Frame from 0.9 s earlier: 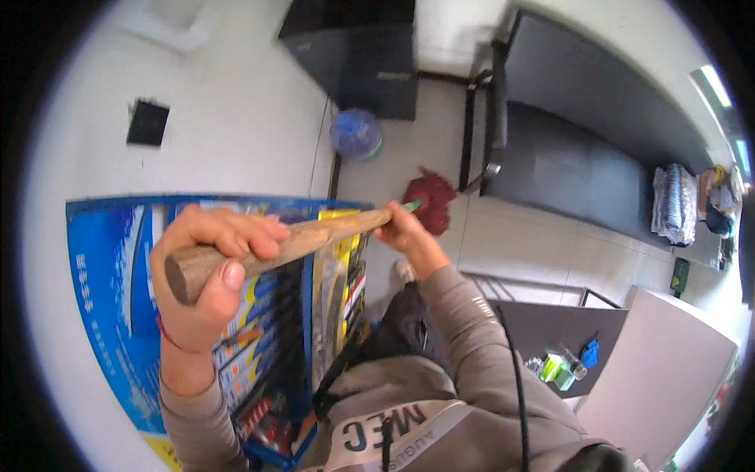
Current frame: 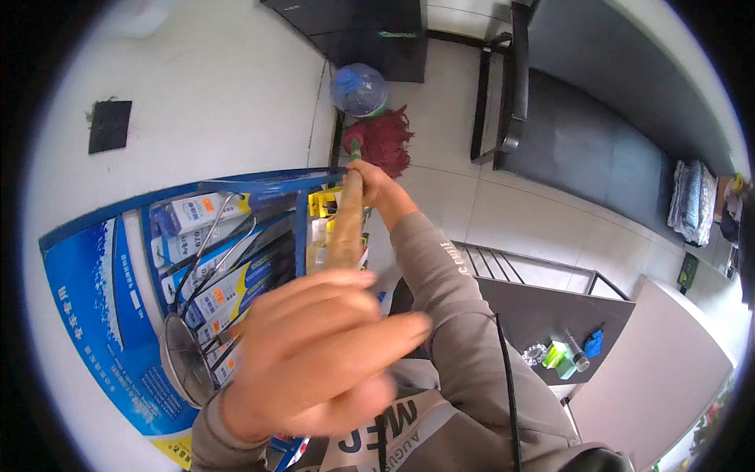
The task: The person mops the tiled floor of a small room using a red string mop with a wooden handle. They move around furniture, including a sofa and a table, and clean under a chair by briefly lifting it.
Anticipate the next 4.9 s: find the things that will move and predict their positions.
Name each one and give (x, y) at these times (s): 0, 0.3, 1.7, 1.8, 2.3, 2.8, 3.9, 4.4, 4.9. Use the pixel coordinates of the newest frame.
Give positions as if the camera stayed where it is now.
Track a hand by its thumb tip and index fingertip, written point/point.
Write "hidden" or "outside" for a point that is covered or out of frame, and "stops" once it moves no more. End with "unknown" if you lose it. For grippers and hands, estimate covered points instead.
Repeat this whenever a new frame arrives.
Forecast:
red string mop with wooden handle: (353, 184) (392, 192) (385, 315) (398, 290) (413, 261) (397, 282) (394, 322) (412, 289) (411, 279)
left hand: (370, 355)/(398, 332) (247, 417)/(261, 401) (348, 440)/(344, 430) (369, 416)/(366, 402) (384, 395)/(384, 382) (370, 410)/(369, 398) (364, 426)/(373, 422) (383, 390)/(388, 394) (385, 384)/(390, 390)
right hand: (346, 165)/(344, 173) (389, 176)/(387, 181) (391, 287)/(396, 289) (406, 267)/(412, 270) (420, 254)/(431, 249) (401, 277)/(413, 274) (393, 307)/(398, 309) (415, 290)/(427, 287) (421, 276)/(431, 272)

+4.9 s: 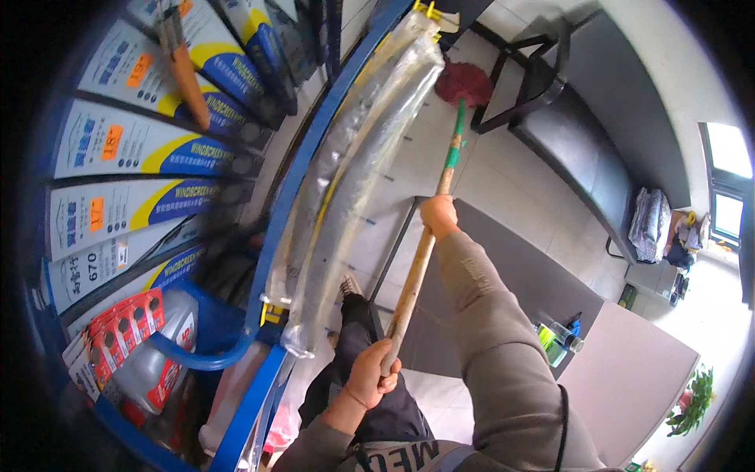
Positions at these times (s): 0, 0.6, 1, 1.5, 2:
red string mop with wooden handle: (442, 191) (429, 204) (358, 309) (320, 386) (368, 346)
left hand: (383, 348)/(390, 360) (366, 354)/(371, 366) (293, 462)/(301, 469) outside outside
right hand: (430, 211)/(440, 211) (419, 228)/(421, 229) (334, 330)/(346, 329) (299, 393)/(304, 396) (358, 349)/(363, 346)

